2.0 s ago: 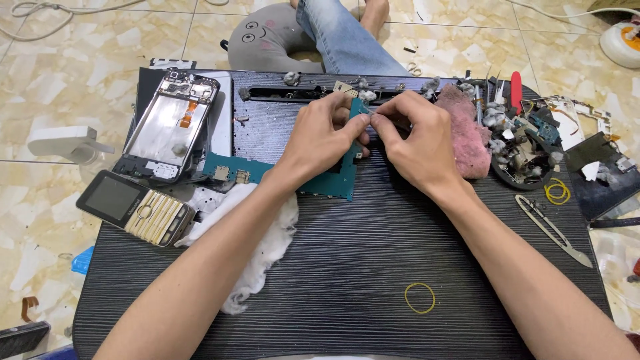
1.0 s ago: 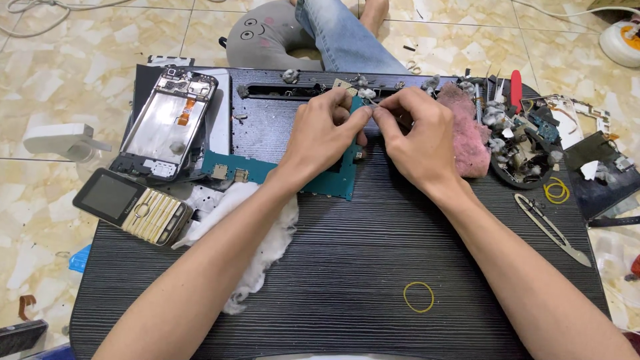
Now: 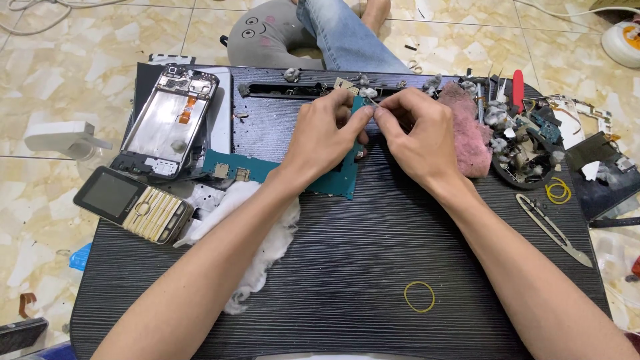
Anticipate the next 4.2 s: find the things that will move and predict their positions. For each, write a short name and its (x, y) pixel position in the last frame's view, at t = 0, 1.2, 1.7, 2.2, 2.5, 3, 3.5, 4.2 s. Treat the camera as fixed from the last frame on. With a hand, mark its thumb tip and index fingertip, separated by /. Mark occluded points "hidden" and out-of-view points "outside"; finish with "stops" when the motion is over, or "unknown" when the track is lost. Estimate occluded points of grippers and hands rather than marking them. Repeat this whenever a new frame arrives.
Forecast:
teal L-shaped circuit board: (339, 179) (339, 179) (339, 179) (339, 177) (339, 177) (340, 177) (339, 169) (353, 158)
metal tweezers: (382, 107) (386, 104) (384, 108) (385, 108) (384, 109) (386, 108) (393, 116) (385, 124)
left hand: (368, 105)/(363, 114) (374, 108)/(369, 116) (372, 114)/(370, 112) (378, 115)/(369, 112) (375, 116)/(370, 112) (376, 113)/(369, 110) (355, 90)/(369, 90) (350, 123)/(351, 103)
right hand: (379, 110)/(377, 110) (384, 105)/(380, 106) (382, 112)/(380, 113) (385, 111)/(381, 112) (383, 112)/(380, 112) (383, 112)/(380, 111) (376, 115)/(381, 117) (368, 128)/(367, 126)

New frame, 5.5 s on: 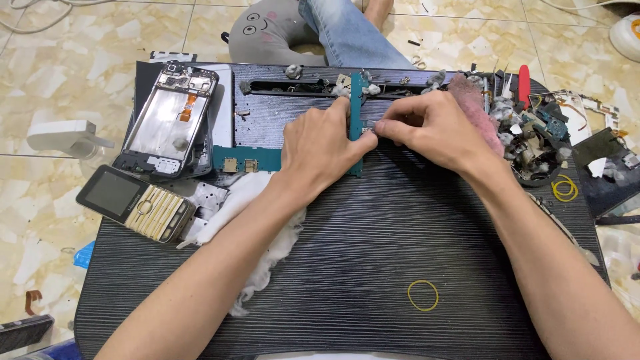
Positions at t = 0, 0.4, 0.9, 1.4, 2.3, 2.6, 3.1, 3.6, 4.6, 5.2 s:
right hand: (379, 129)/(377, 133) (375, 124)/(376, 129) (379, 127)/(378, 131) (376, 123)/(378, 129) (375, 121)/(378, 130) (376, 125)/(379, 131) (374, 124)/(374, 131) (377, 114)/(379, 125) (377, 124)/(377, 130) (377, 122)/(379, 131)

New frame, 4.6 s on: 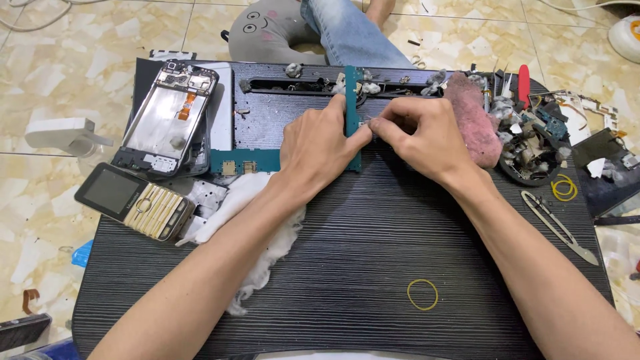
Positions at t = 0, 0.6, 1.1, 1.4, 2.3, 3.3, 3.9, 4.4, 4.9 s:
right hand: (377, 123)/(376, 129) (376, 121)/(378, 130) (375, 119)/(376, 128) (376, 116)/(376, 122) (370, 119)/(359, 114) (374, 127)/(368, 129) stops

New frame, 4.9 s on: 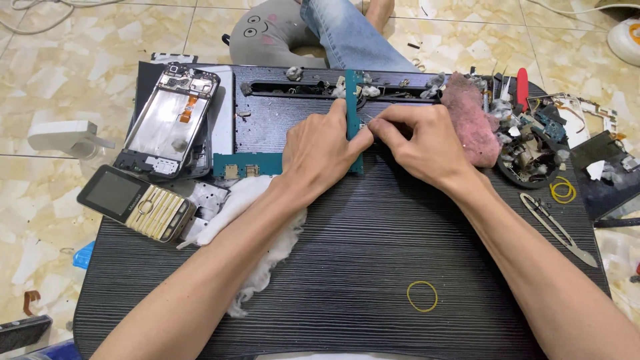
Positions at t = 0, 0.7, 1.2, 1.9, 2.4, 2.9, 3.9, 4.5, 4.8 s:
teal L-shaped circuit board: (352, 126) (356, 127) (355, 129) (355, 105) (375, 105) (374, 102) (364, 139) stops
metal tweezers: (386, 122) (391, 116) (396, 109) (407, 103) (405, 110) (408, 107) (409, 101) (397, 114) (397, 114)
left hand: (376, 121)/(342, 126) (377, 129)/(345, 122) (370, 155)/(348, 110) (383, 107)/(383, 92) (374, 69)/(369, 39) (385, 76)/(369, 67) (374, 111)/(368, 98) (364, 103)/(365, 110) (365, 102)/(366, 111)
right hand: (374, 122)/(369, 129) (379, 113)/(372, 119) (384, 110)/(374, 109) (392, 103)/(385, 98) (383, 112)/(383, 107) (389, 105)/(385, 104) (396, 99)/(386, 89) (388, 113)/(383, 109) (387, 111)/(383, 109)

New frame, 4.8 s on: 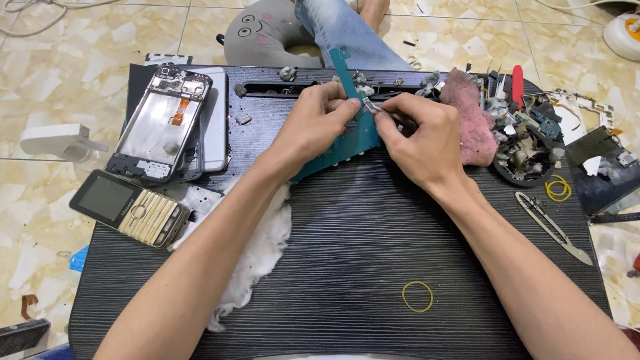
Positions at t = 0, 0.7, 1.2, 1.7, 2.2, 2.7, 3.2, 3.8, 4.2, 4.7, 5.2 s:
metal tweezers: (391, 115) (390, 115) (387, 114) (389, 111) (388, 107) (384, 111) (383, 111) (383, 112) (383, 112) (383, 108) (374, 103)

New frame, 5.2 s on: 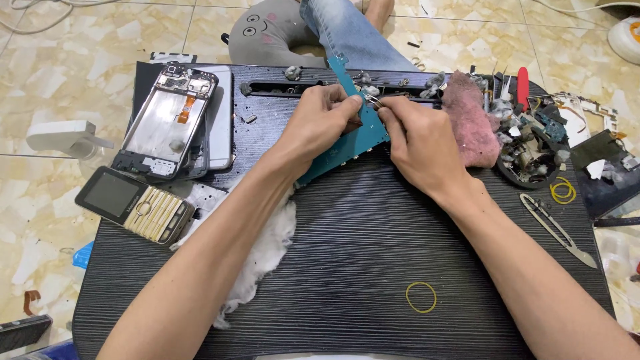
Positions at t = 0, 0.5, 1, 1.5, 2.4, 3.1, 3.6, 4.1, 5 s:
metal tweezers: (380, 103) (379, 102) (380, 102) (383, 103) (384, 96) (389, 109) (393, 104) (386, 108) (386, 106)
left hand: (358, 97)/(361, 117) (358, 101)/(361, 116) (358, 100)/(361, 115) (358, 103)/(361, 118) (354, 98)/(358, 114) (354, 93)/(360, 98) (353, 93)/(359, 98) (354, 99)/(357, 111) (360, 99)/(363, 115)
right hand: (382, 106)/(375, 109) (384, 104)/(379, 109) (382, 103)/(378, 112) (387, 105)/(373, 117) (388, 99)/(381, 103) (384, 112)/(384, 111) (390, 104)/(384, 100) (381, 107)/(379, 104) (387, 104)/(378, 106)

